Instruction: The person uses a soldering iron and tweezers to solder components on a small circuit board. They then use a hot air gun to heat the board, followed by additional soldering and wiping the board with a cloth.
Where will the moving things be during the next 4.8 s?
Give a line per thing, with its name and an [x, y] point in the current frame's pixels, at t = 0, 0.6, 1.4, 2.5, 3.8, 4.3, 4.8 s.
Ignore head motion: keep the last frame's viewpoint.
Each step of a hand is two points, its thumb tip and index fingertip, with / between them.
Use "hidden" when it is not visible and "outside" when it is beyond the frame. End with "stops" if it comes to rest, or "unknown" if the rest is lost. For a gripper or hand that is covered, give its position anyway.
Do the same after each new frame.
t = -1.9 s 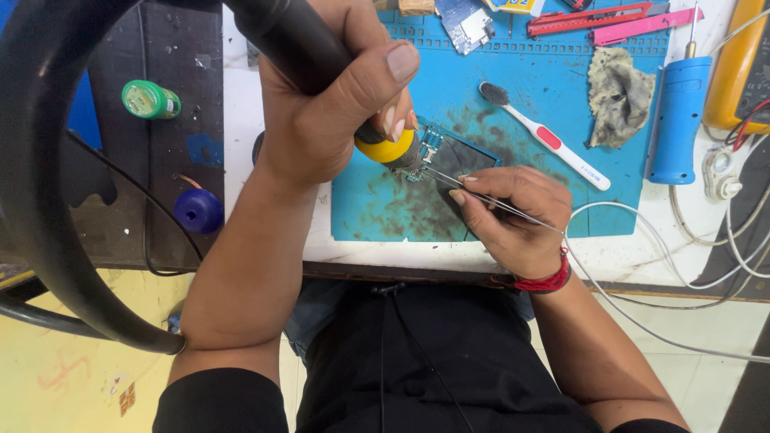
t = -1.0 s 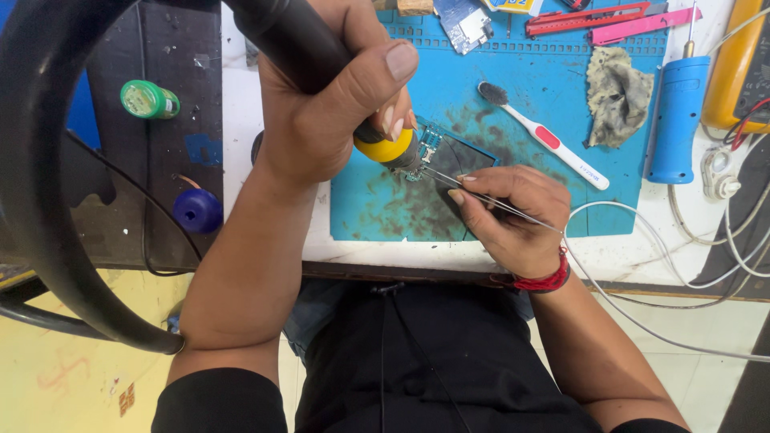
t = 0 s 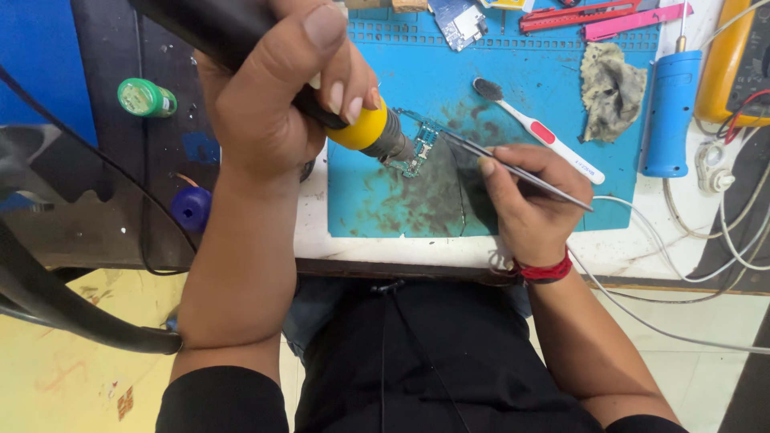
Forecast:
hot air gun with yellow collar: [340, 114] [209, 277] outside outside stops
metal tweezers: [517, 171] [536, 141] [547, 144] [508, 154] [432, 206] [437, 201] [445, 223]
small round metal tin: hidden [266, 151] [266, 151] [266, 151] [355, 176] stops
left hand: [314, 16]/[316, 84] outside/[122, 338] outside [305, 174]/[201, 146] [387, 197]/[323, 165] [390, 197]/[326, 169] [389, 199]/[329, 169]
right hand: [491, 161]/[502, 153] [501, 127]/[512, 119] [513, 131]/[528, 117] [481, 156]/[484, 137] [402, 198]/[405, 179] [405, 188]/[405, 173] [405, 203]/[407, 194]

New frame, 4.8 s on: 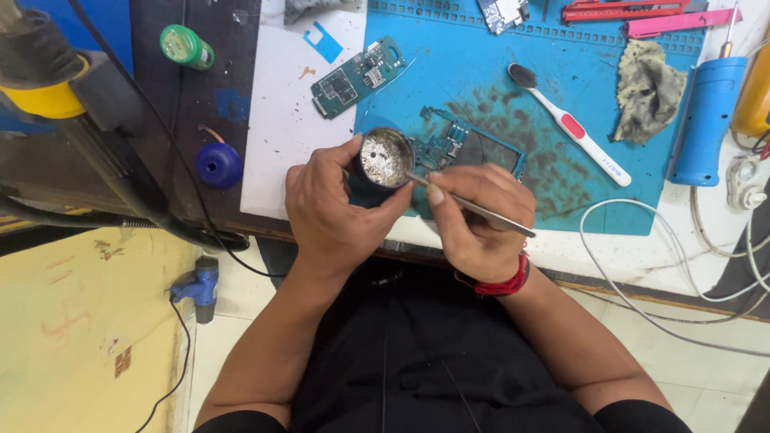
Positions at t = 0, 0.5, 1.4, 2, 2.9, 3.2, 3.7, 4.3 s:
metal tweezers: [469, 206] [445, 203] [432, 193] [449, 200] [459, 191] [532, 187] [512, 208] [503, 216]
small round metal tin: [386, 159] [386, 158] [387, 155] [385, 158] [382, 157] [316, 136] [305, 135] [305, 135]
left hand: [413, 184]/[359, 144] [409, 186]/[359, 142] [412, 192]/[360, 142] [412, 185]/[359, 143] [409, 184]/[354, 142] [348, 163]/[277, 113] [430, 188]/[423, 171] unknown
right hand: [430, 183]/[434, 173] [418, 192]/[418, 181] [412, 193]/[410, 170] [416, 189]/[420, 173] [432, 184]/[438, 167] [511, 179]/[517, 162] [481, 195]/[488, 185] [473, 198]/[480, 192]

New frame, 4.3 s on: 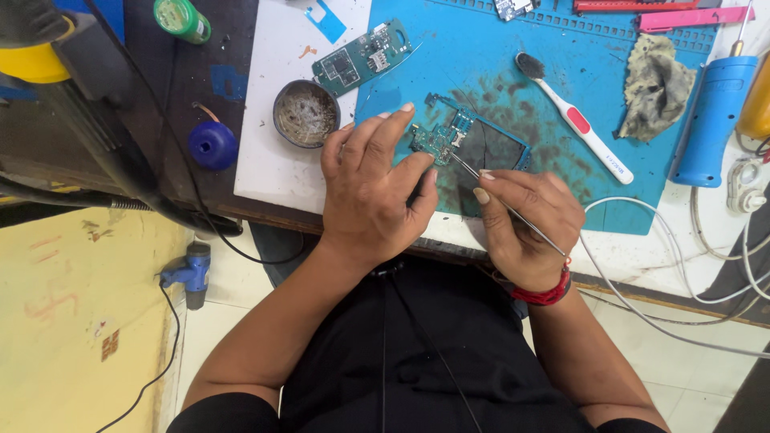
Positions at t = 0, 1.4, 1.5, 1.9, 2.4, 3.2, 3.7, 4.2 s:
right hand: [478, 187]/[486, 181] [484, 200]/[486, 187] stops

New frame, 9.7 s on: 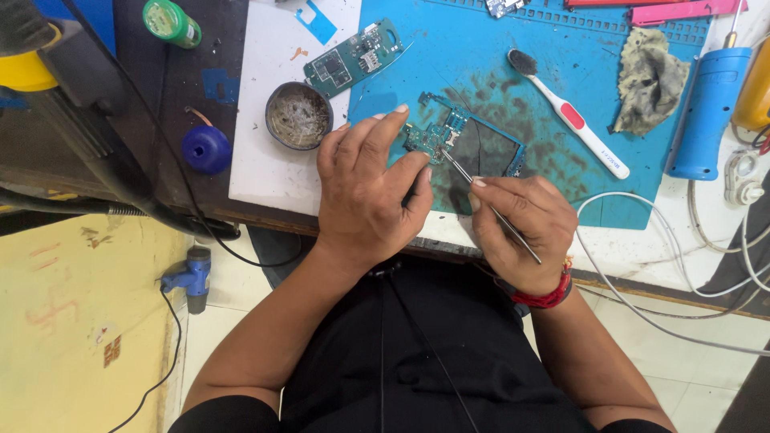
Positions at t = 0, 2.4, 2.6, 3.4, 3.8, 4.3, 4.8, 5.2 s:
metal tweezers: [491, 207] [65, 388] [116, 324] [374, 166] stops
dark grey soldering iron: hidden hidden [523, 53] [523, 208] [520, 215] stops
left hand: [426, 173]/[419, 160] [122, 376]/[88, 333] [175, 304]/[137, 281] [412, 162]/[404, 154] stops

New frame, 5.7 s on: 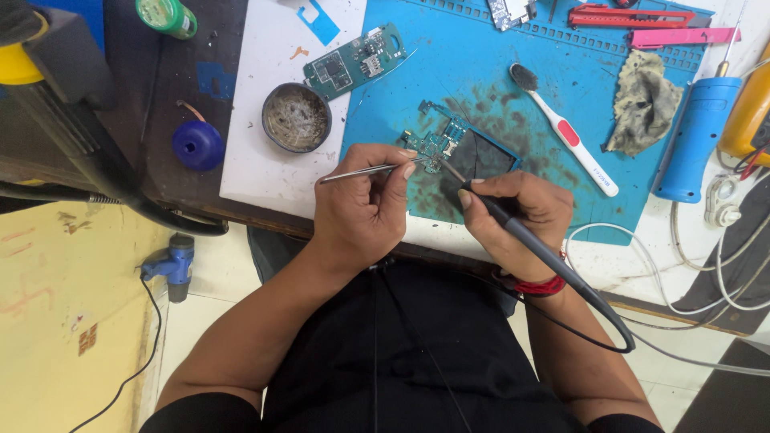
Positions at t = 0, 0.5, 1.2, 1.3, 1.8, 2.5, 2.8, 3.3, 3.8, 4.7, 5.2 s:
metal tweezers: [371, 171] [371, 170] [370, 171] [371, 171] [369, 172] [361, 162] [348, 169] [316, 169] [313, 162] [343, 151] [356, 143]
teal circuit board with narrow frame arm: [445, 142] [445, 142] [445, 142] [445, 142] [445, 142] [445, 142] [454, 144] [439, 152] [429, 128] stops
dark grey soldering iron: [510, 224] [509, 225] [510, 226] [510, 225] [509, 227] [528, 230] [500, 207] [480, 191] [494, 183] [541, 185] [523, 209]
left hand: [409, 166]/[400, 156] [409, 165]/[400, 156] [410, 166]/[400, 156] [409, 166]/[399, 156] [408, 167]/[399, 157] [405, 161]/[396, 144] [390, 168]/[379, 149] [347, 169]/[329, 147] [349, 163]/[328, 144] [387, 156]/[374, 138] [396, 147]/[384, 132]
right hand: [467, 194]/[477, 187] [466, 194]/[476, 186] [468, 194]/[477, 186] [467, 195]/[477, 187] [469, 196]/[478, 190] [490, 193]/[502, 161] [442, 198]/[495, 138] [430, 181]/[458, 123] [442, 160]/[465, 117] [555, 185]/[545, 145] [481, 177]/[489, 165]

